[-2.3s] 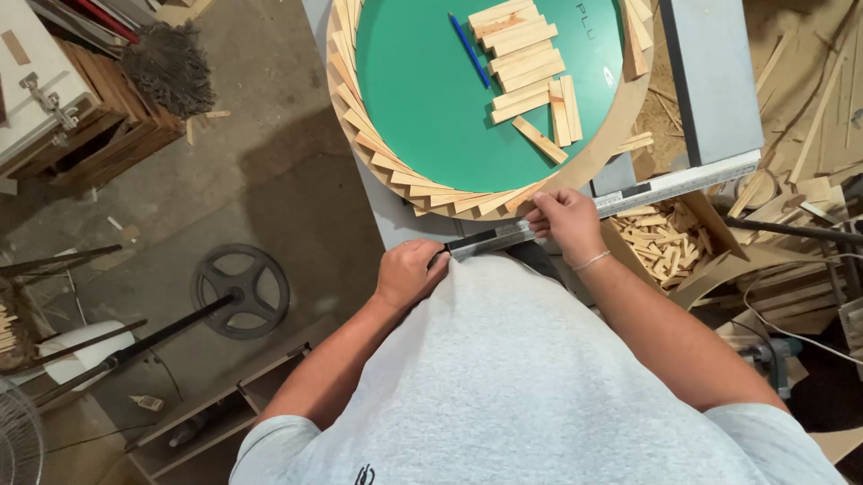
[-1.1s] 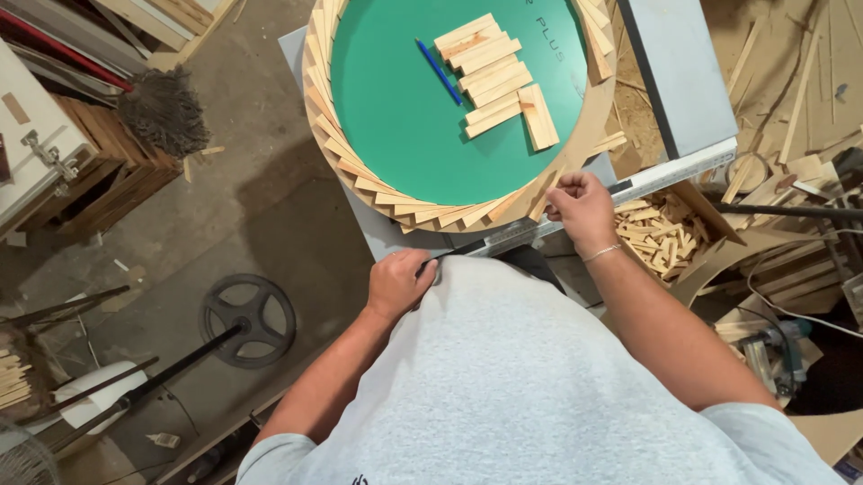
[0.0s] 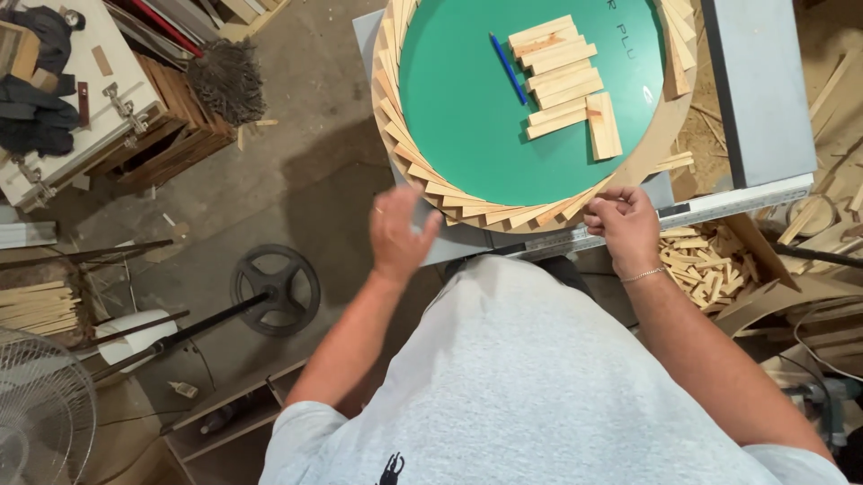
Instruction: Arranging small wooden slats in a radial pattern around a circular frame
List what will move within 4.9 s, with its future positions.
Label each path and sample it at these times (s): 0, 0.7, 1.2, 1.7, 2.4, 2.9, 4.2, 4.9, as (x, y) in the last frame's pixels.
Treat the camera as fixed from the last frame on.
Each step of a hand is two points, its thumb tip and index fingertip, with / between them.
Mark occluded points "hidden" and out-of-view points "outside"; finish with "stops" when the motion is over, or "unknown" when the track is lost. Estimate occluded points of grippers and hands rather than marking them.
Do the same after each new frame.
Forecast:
small wooden slat: (583, 201) (578, 203) (578, 203) (578, 203) (578, 203) (531, 217) (500, 257) (502, 252)
left hand: (437, 213)/(422, 191) (379, 134)/(395, 107) (395, 127)/(395, 110) (395, 128)/(396, 108) (473, 196)/(465, 181) (510, 247)/(503, 232) (484, 271)/(470, 265) (486, 266)/(473, 258)
right hand: (592, 201)/(608, 194) (697, 99)/(679, 83) (687, 98)/(680, 87) (686, 98)/(678, 82) (580, 205)/(581, 192) (561, 210)/(562, 203) (564, 206)/(562, 204) (569, 202)/(571, 195)

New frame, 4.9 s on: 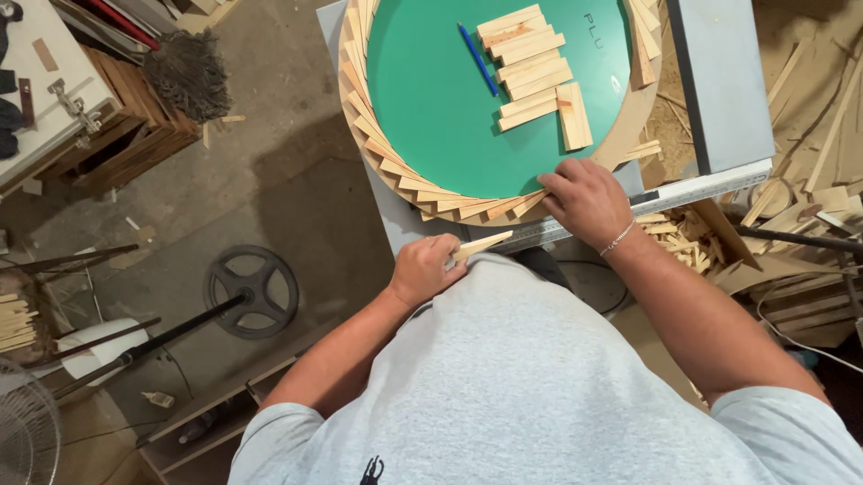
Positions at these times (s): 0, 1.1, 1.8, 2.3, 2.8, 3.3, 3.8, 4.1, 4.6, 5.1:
small wooden slat: (481, 245) (565, 187) (555, 192) stops
small wooden slat: (568, 116) (568, 116) (568, 116) (575, 100) (517, 188) (518, 206) (483, 174) (460, 134) (440, 98) (440, 108)
small wooden slat: (580, 115) (580, 115) (580, 115) (586, 100) (527, 188) (533, 176) (593, 183) (590, 175) (583, 176) (579, 179)
small wooden slat: (527, 116) (527, 116) (527, 116) (527, 116) (527, 116) (527, 116) (527, 116) (527, 116) (527, 116) (563, 125)
left hand: (465, 261)/(452, 253) (491, 233)/(481, 228) (469, 239)/(462, 239) (475, 238)/(470, 243) (516, 196)/(518, 189) (522, 201)/(530, 202) (491, 217)/(494, 211) (455, 177)/(463, 170) (462, 136)/(454, 118) (533, 148)/(527, 141)
right hand: (545, 194)/(547, 186) (573, 187)/(579, 171) (574, 184)/(571, 171) (573, 122)/(593, 110) (523, 201)/(521, 199) (533, 197)/(538, 198) (619, 154)/(615, 168) (602, 153)/(610, 156) (603, 167)/(605, 164) (608, 139)/(607, 143)

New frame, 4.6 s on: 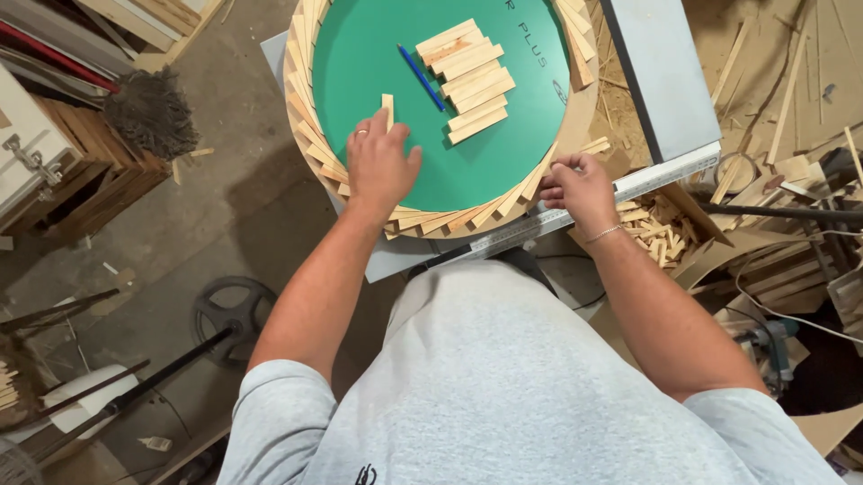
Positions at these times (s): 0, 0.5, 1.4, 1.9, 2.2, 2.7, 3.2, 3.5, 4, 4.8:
small wooden slat: (477, 125) (509, 132) (565, 153) (555, 152) (556, 153) (555, 154) (554, 155) (554, 155) (554, 155) hidden
small wooden slat: (477, 113) (477, 113) (486, 114) (486, 120) (488, 121) (578, 135) stops
small wooden slat: (480, 94) (480, 94) (480, 94) (480, 94) (480, 94) (480, 94) (480, 94) (480, 94) (480, 94) (534, 131)
left hand: (414, 153)/(404, 136) (483, 158)/(475, 152) (470, 146)/(460, 134) (471, 149)/(464, 132) (475, 145)/(462, 138) (549, 171)/(553, 164) (489, 166)/(482, 165) (468, 154)/(461, 147) (471, 137)/(465, 111) (532, 158)/(536, 154)
right hand: (554, 168)/(557, 165) (553, 142)/(554, 145) (574, 156)/(577, 156) (564, 155)/(566, 147) (570, 152)/(572, 144) (558, 147)/(563, 154) (575, 140)/(581, 139) (575, 142)/(572, 136) (577, 164)/(574, 136) (569, 145)/(568, 151)

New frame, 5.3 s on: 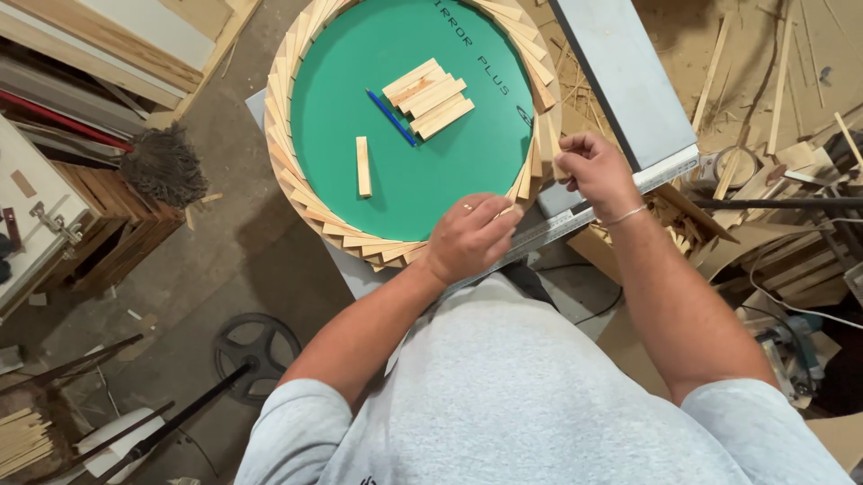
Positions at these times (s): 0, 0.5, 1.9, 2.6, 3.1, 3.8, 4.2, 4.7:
small wooden slat: (446, 119) (446, 119) (446, 119) (472, 130) (452, 133) (551, 138) (540, 121) (542, 117)
left hand: (515, 226)/(523, 214) (452, 246)/(450, 246) (437, 260)/(434, 261) (378, 317)/(378, 317) (374, 308)/(375, 308) (389, 284)/(391, 283) (401, 275)/(404, 274) (402, 271)/(403, 269)
right hand: (559, 156)/(564, 145) (549, 136)/(547, 130) (462, 143)/(457, 126) (424, 154)/(449, 142) (444, 167)/(457, 152) (566, 152)/(566, 147) (554, 134)/(551, 128) (559, 144)/(552, 125)

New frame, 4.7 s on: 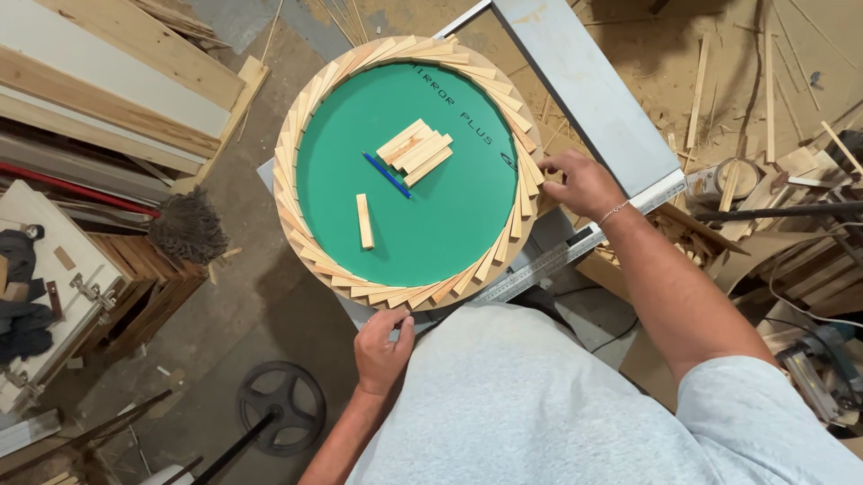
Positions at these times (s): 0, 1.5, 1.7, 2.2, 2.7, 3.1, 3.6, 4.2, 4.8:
left hand: (409, 318)/(410, 316) (519, 203)/(508, 176) (525, 196)/(524, 164) (527, 200)/(532, 175) (526, 200)/(531, 175) (527, 200)/(532, 175) (526, 201)/(531, 176) (526, 199)/(531, 174) (515, 187)/(522, 162)
right hand: (548, 185)/(539, 168) (550, 202)/(540, 195) (549, 201)/(541, 194) (551, 197)/(540, 187) (558, 186)/(547, 175) (551, 184)/(551, 172) (540, 173)/(542, 165) (536, 166)/(541, 159) (546, 177)/(549, 169)

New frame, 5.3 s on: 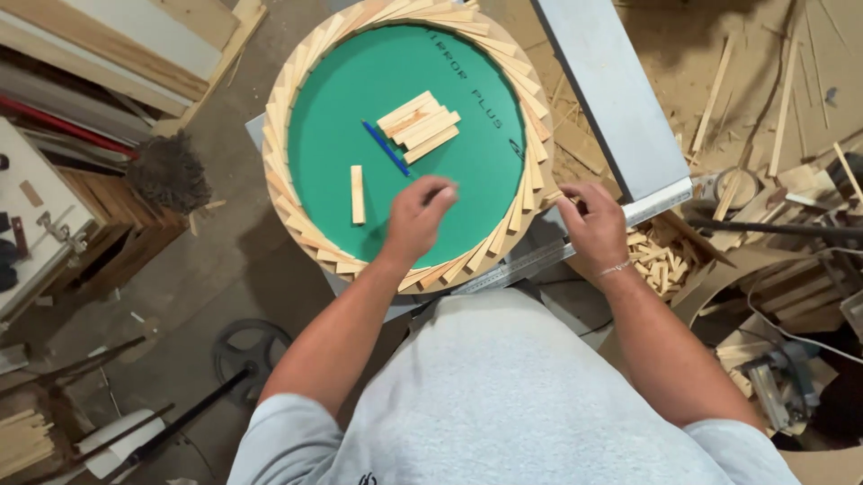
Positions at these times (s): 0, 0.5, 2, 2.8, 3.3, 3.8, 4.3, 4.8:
left hand: (453, 192)/(457, 186) (282, 278)/(289, 281) (317, 261)/(322, 260) (320, 260)/(307, 247) (323, 259)/(320, 251) (311, 274)/(292, 266) (349, 243)/(351, 239) (442, 264)/(443, 247)
right hand: (560, 199)/(560, 185) (552, 233)/(552, 223) (509, 289)/(519, 268) (595, 176)/(594, 172) (565, 140)/(560, 138) (564, 181)/(560, 173) (513, 271)/(516, 252) (506, 256)/(511, 246)

